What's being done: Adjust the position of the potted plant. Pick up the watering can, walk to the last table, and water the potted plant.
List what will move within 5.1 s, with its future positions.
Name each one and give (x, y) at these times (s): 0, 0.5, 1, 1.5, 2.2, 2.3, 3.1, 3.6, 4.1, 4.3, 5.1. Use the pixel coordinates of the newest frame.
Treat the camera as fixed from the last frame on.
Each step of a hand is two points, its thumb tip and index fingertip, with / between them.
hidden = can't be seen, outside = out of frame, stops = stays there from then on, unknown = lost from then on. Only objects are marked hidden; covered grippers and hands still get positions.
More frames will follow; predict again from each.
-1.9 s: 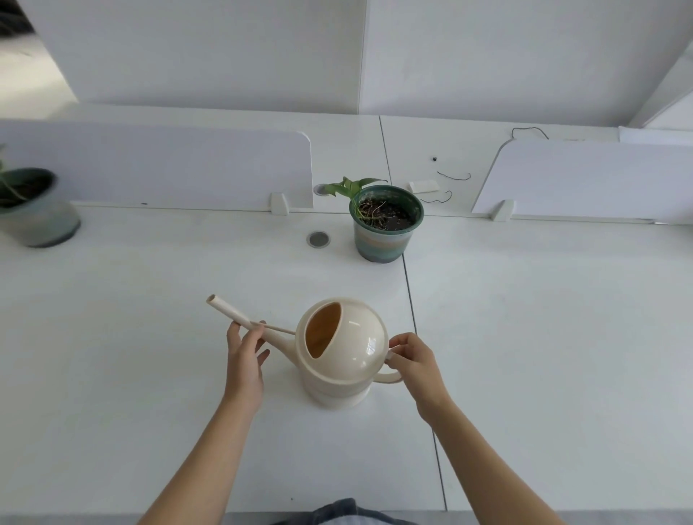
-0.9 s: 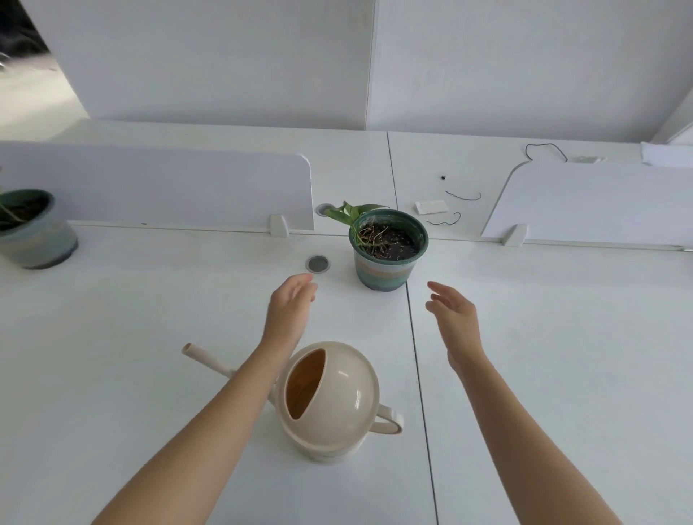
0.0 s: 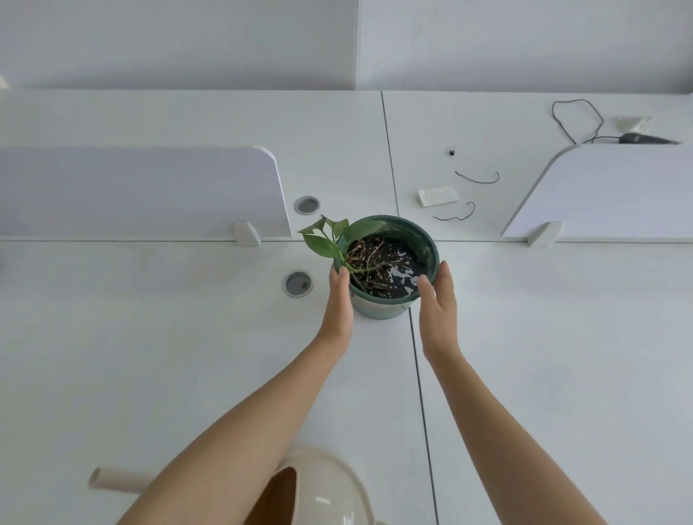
cream watering can: (314, 493) (314, 493) (314, 493) (314, 493) (317, 488) (318, 488) outside outside outside hidden outside
left hand: (342, 269)/(347, 252) (367, 274)/(348, 247) (382, 288)/(351, 256) (256, 346)/(279, 348) (131, 511)/(149, 478) (139, 495)/(156, 468) outside unknown
right hand: (417, 277)/(424, 258) (417, 285)/(413, 269) (427, 262)/(417, 261) (431, 361)/(409, 368) outside outside outside outside unknown

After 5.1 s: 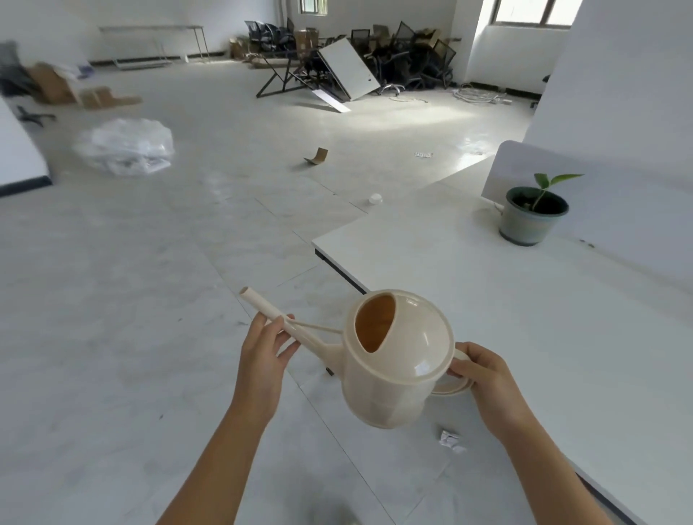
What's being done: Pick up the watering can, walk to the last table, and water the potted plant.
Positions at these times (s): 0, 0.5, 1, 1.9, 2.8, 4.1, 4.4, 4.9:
cream watering can: (394, 355) (384, 275) (430, 257) (567, 252) (570, 241) (536, 273) (507, 281) (469, 273)
left hand: (278, 316)/(286, 305) (308, 232)/(316, 228) (382, 206)/(390, 201) (533, 210)/(539, 201) (545, 207)/(548, 209) (514, 217)/(518, 221) (480, 220)/(485, 223) (436, 216)/(442, 216)
right hand: (444, 366)/(435, 357) (417, 284)/(411, 276) (451, 268)/(449, 265) (595, 253)/(596, 243) (594, 212)/(592, 215) (549, 260)/(547, 258) (521, 278)/(520, 272) (488, 272)/(490, 269)

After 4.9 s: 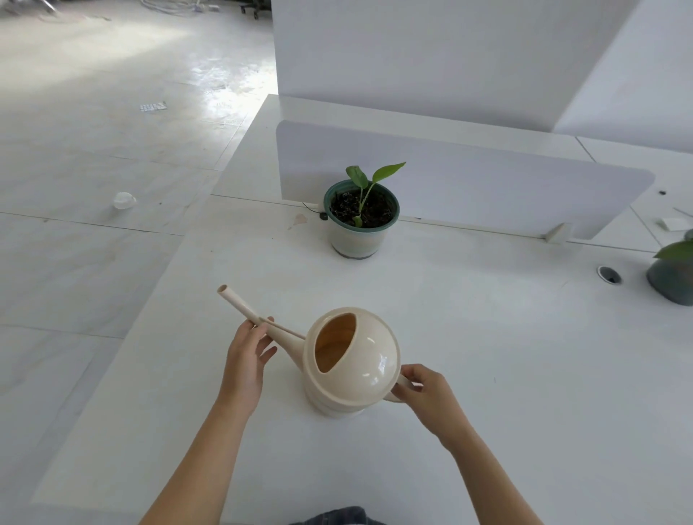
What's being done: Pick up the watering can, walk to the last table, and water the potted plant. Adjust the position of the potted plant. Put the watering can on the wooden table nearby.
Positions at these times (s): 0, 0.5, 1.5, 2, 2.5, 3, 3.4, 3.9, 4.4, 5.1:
cream watering can: (349, 360) (331, 362) (328, 371) (328, 371) (328, 371) (328, 371) (328, 371) (335, 362) (340, 362) outside
left hand: (263, 322)/(274, 317) (242, 340)/(254, 328) (320, 208)/(313, 200) (340, 211)/(334, 195) (344, 207)/(327, 196) (319, 204)/(310, 199) (224, 284)/(243, 272) (220, 333)/(216, 317) (231, 320)/(239, 310) (415, 439)/(427, 414)
right hand: (388, 381)/(388, 376) (373, 379)/(373, 374) (390, 226)/(403, 211) (395, 206)/(406, 203) (387, 209)/(401, 209) (412, 228)/(418, 226) (414, 295)/(409, 283) (378, 365)/(365, 365) (380, 357)/(376, 390) outside

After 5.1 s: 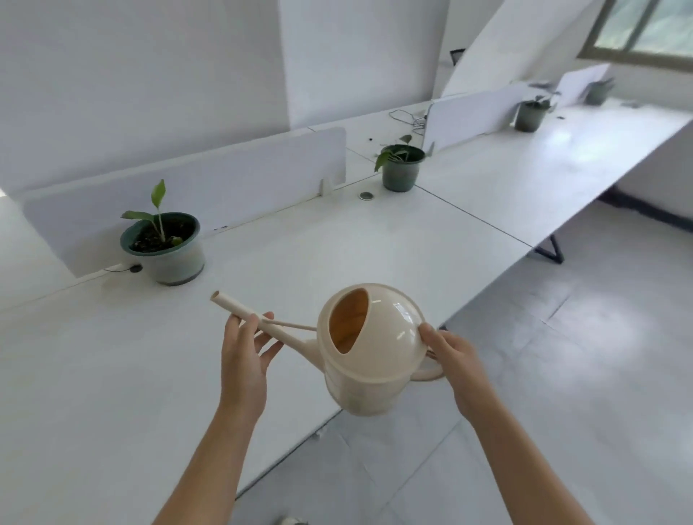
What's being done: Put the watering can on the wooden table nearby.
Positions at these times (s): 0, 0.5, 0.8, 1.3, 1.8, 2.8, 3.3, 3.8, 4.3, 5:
cream watering can: (369, 346) outside outside outside outside outside outside outside outside outside
left hand: (254, 312)/(259, 301) (546, 415)/(567, 418) outside outside outside outside outside outside outside outside
right hand: (415, 320)/(408, 356) outside outside outside outside outside outside outside outside outside

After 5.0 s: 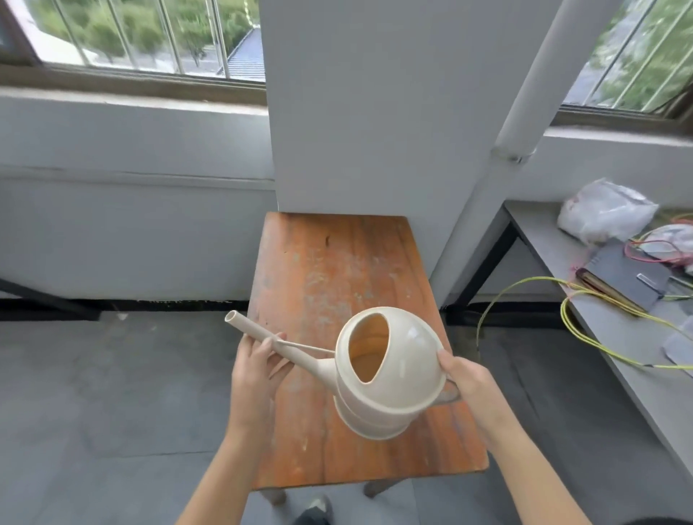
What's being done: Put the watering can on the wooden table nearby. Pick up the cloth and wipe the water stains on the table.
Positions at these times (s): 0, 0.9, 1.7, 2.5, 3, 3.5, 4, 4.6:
cream watering can: (387, 370) (363, 233) (358, 210) (357, 213) (357, 213) hidden hidden hidden
left hand: (272, 334)/(279, 329) (291, 210)/(286, 206) (297, 192)/(301, 186) (233, 319)/(243, 315) outside outside unknown
right hand: (431, 346)/(420, 372) (390, 209)/(381, 224) (382, 190)/(378, 204) (402, 288)/(403, 284) outside outside outside outside

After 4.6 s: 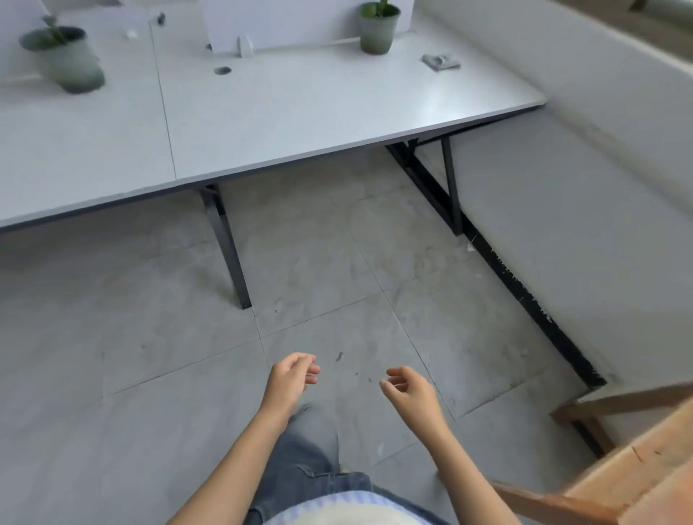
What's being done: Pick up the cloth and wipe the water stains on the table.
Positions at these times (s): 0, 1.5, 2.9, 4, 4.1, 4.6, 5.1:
gray cloth: (441, 63) (441, 63) (438, 54) (394, 48) (393, 52) (357, 35) (353, 66)
left hand: (310, 357)/(319, 364) (409, 100)/(416, 99) (390, 95)/(376, 94) (387, 96)/(372, 103) stops
right hand: (383, 379)/(385, 371) (466, 112)/(464, 112) (444, 66)/(434, 61) (397, 55)/(391, 53) (397, 58)/(391, 58) (365, 43)/(355, 41) (362, 72)/(352, 75)

